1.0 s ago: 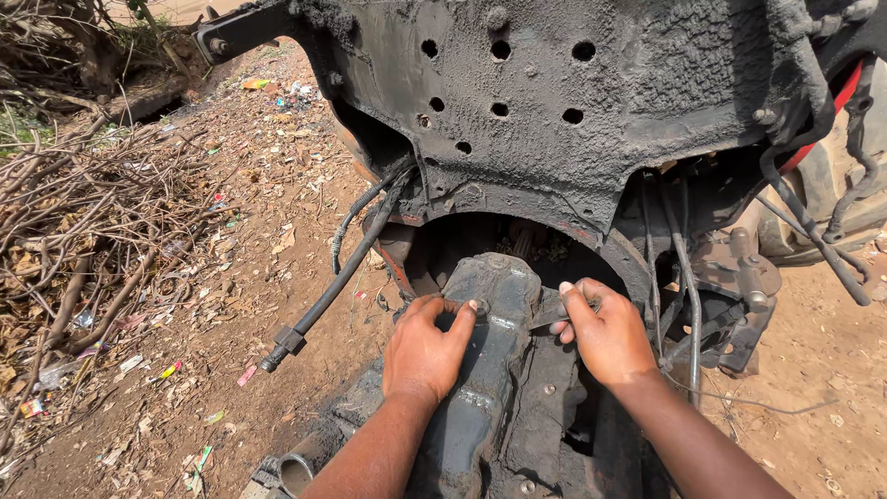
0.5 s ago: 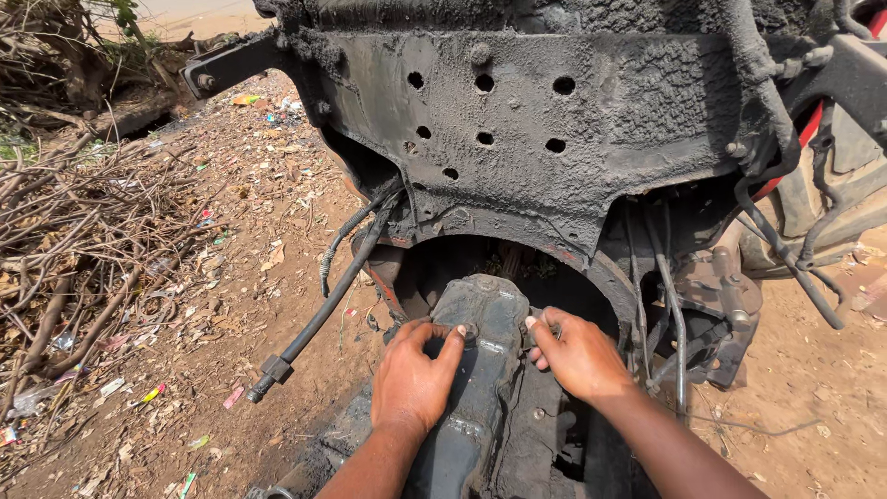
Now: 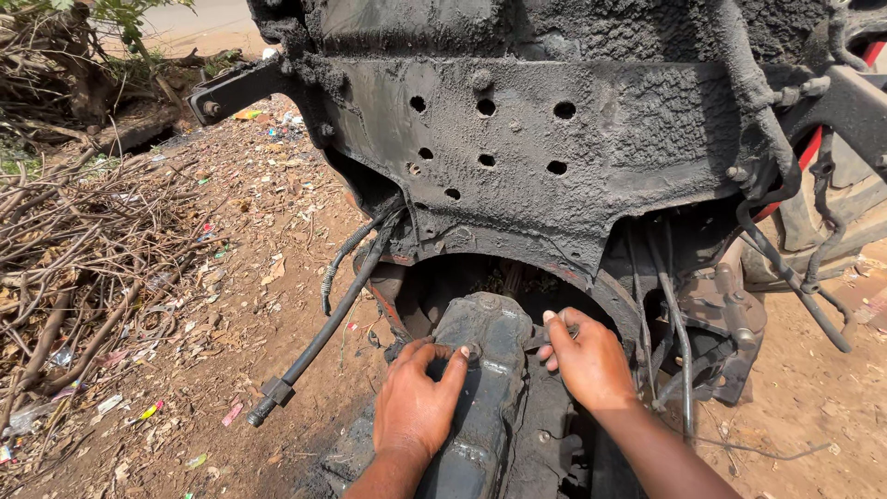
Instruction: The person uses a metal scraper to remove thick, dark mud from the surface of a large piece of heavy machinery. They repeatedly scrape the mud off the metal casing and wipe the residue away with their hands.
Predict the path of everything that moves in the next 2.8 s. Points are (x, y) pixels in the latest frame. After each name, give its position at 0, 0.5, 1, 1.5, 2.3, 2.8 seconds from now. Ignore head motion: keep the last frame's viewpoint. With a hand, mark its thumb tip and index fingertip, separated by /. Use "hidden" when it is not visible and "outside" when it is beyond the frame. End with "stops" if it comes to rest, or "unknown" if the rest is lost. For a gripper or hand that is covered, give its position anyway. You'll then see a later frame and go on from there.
flat metal scraper: (538, 338) (533, 331) (528, 363) (542, 330) (537, 337) (545, 340)
right hand: (543, 316)/(546, 340) (525, 317)/(538, 340) (529, 334)/(533, 346) (547, 324)/(553, 333) (538, 344)/(544, 354) (549, 363)/(544, 328)

